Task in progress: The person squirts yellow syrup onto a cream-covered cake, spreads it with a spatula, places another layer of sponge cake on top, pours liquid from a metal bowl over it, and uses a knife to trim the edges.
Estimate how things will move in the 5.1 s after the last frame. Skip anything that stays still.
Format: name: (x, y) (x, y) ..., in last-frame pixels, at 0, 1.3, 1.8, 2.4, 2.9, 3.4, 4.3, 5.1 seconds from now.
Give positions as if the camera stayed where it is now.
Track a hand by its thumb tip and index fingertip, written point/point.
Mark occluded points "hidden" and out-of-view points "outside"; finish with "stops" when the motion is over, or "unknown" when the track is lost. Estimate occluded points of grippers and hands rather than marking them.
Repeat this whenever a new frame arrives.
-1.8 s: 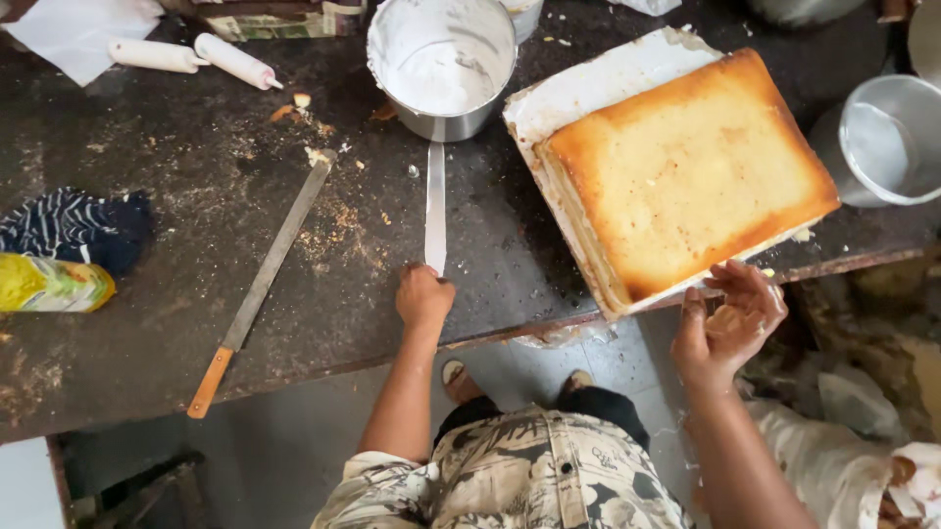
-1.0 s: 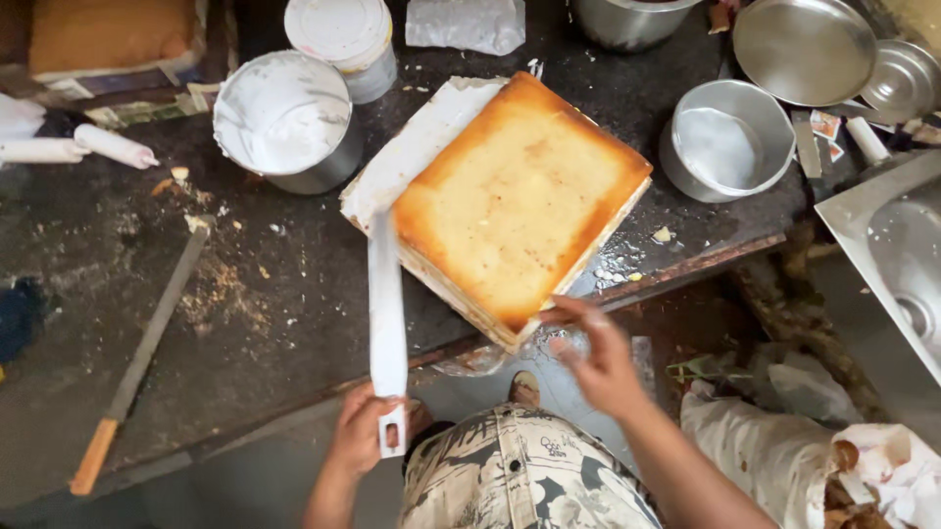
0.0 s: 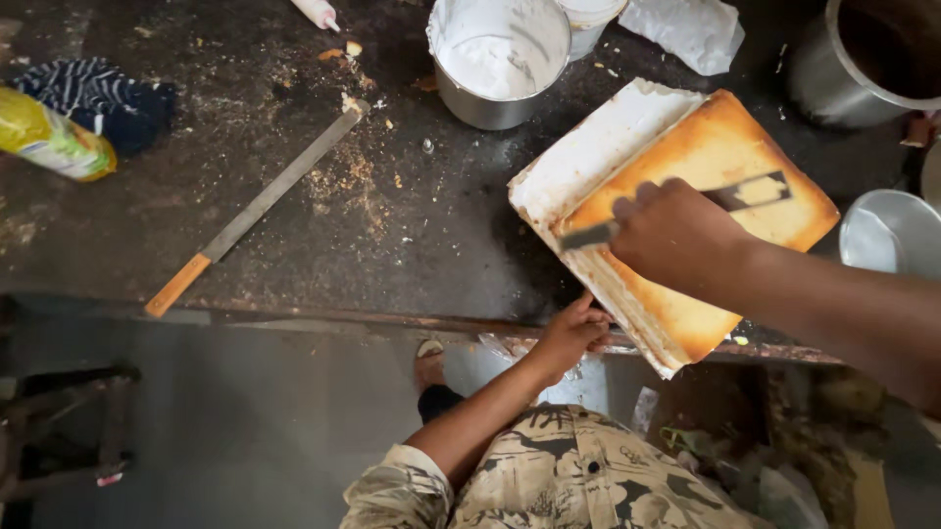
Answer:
metal icing spatula: (673, 212) (672, 230) (654, 206) (682, 173) (693, 214) (689, 250) (689, 224) (705, 218)
layered sponge cake on white board: (679, 223) (685, 190) (679, 178) (671, 195) (668, 186) (682, 184) (683, 167) (675, 191)
left hand: (604, 322)/(604, 284) (559, 299)/(569, 282) (514, 251)/(539, 243) (543, 268)/(566, 274) (559, 257)/(592, 268) (545, 236)/(579, 242) (522, 236)/(555, 245) (555, 256)/(586, 271)
right hand: (659, 247)/(658, 241) (643, 249)/(644, 247) (622, 237)/(619, 229) (656, 215)/(657, 212) (658, 239)/(646, 236) (655, 265)/(626, 255) (649, 244)/(645, 235) (655, 239)/(631, 237)

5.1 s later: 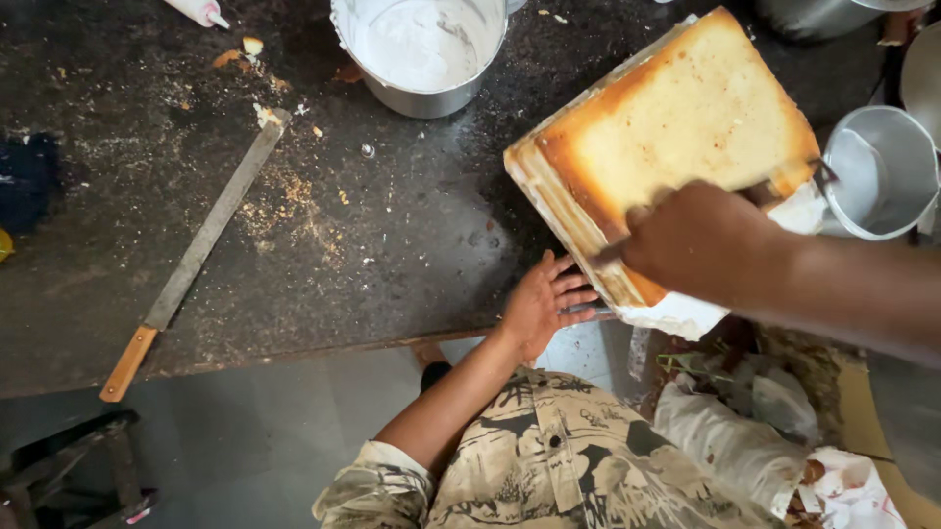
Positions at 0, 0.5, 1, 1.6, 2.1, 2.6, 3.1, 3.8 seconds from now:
metal icing spatula: (713, 213) (696, 220) (670, 108) (649, 9) (688, 113) (755, 200) (738, 195) (763, 264)
layered sponge cake on white board: (669, 169) (673, 178) (684, 172) (684, 175) (690, 183) (688, 187) (668, 199) (672, 204)
left hand: (546, 255)/(580, 259) (544, 249)/(575, 245) (568, 272)/(566, 241) (560, 265)/(563, 237) (562, 261)/(563, 240) (540, 250)/(540, 230) (547, 277)/(552, 270) (562, 297)/(563, 282)
right hand: (660, 242)/(631, 241) (657, 240)/(652, 233) (641, 144)/(617, 137) (635, 45)/(632, 36) (648, 159)/(652, 154) (711, 244)/(709, 240) (706, 243)/(713, 240) (723, 304)/(719, 299)

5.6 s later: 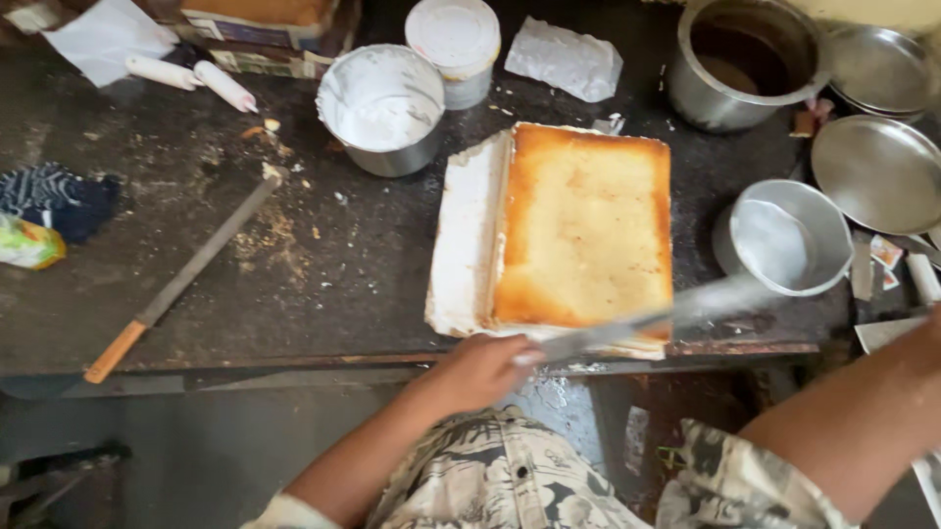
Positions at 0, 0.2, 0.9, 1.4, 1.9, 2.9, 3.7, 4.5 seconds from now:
metal icing spatula: (632, 323) (493, 276) (466, 277) (416, 257) (354, 247) (321, 277) (346, 260) (323, 283)
metal pot of white cream: (382, 109) (382, 109) (382, 109) (382, 96) (268, 169) (235, 213) (246, 208) (251, 218)
left hand: (530, 365)/(533, 355) (458, 360)/(463, 358) (350, 204)/(339, 184) (348, 125)/(343, 129) (243, 148)/(251, 131) (239, 179)/(251, 170) (248, 179)/(260, 174) (257, 187)/(269, 181)
right hand: (865, 187)/(863, 173) (733, 249)/(729, 236) (454, 306)/(477, 267) (403, 301)/(419, 280) (375, 270)/(380, 256) (335, 293)/(346, 297) (337, 267)/(347, 265) (318, 297)/(326, 285)

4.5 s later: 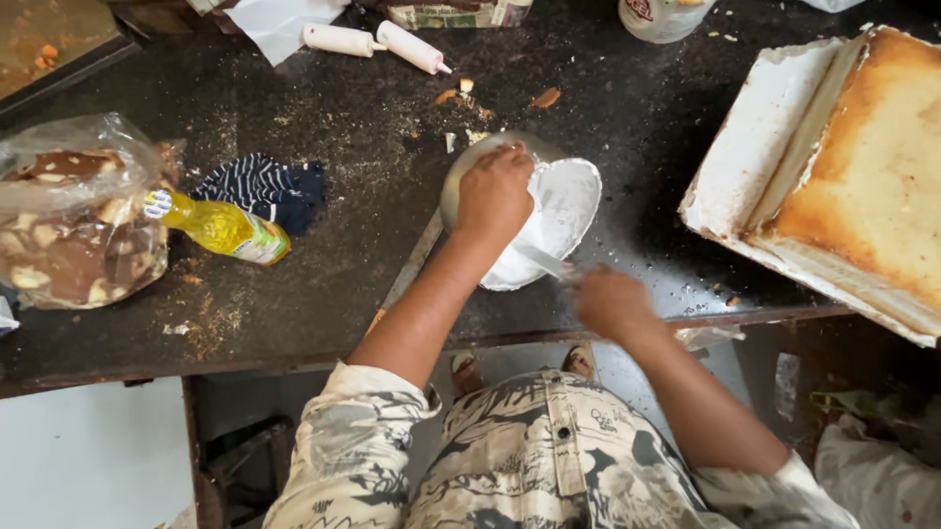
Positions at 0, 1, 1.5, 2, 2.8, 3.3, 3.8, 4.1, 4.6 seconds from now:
metal icing spatula: (563, 270) (576, 257) (594, 265) (562, 312) (589, 265) (577, 265) (585, 265) (555, 286) (627, 292)
left hand: (514, 176)/(524, 168) (527, 186)/(532, 160) (535, 184)/(534, 167) (542, 190)/(539, 177) (542, 197)/(537, 193) (536, 195)/(530, 189) (537, 202)/(534, 199) (525, 190)/(521, 190) (464, 162)/(465, 143)
right hand: (564, 286)/(563, 272) (577, 272)/(593, 278) (590, 275)/(608, 278) (556, 291)/(547, 293) (593, 271)/(595, 267) (589, 282)/(593, 276) (592, 271)/(590, 267) (560, 294)/(556, 309) (643, 327)/(634, 306)

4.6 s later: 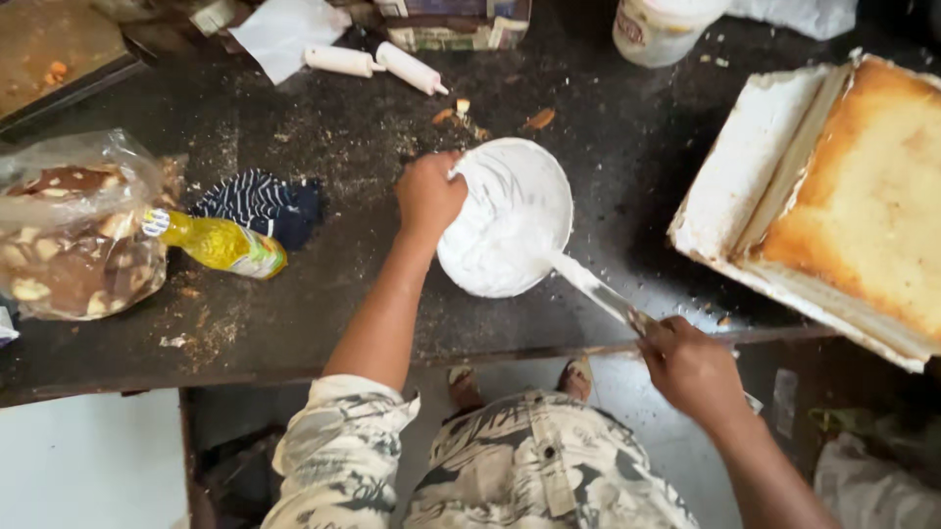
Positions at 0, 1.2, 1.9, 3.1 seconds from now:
metal icing spatula: (620, 307) (583, 260) hidden hidden
metal pot of white cream: (504, 217) (429, 231) hidden hidden
left hand: (457, 177)/(458, 159) (433, 243)/(419, 242) (838, 475)/(887, 453) outside
right hand: (636, 342)/(627, 320) (643, 395)/(659, 379) outside outside

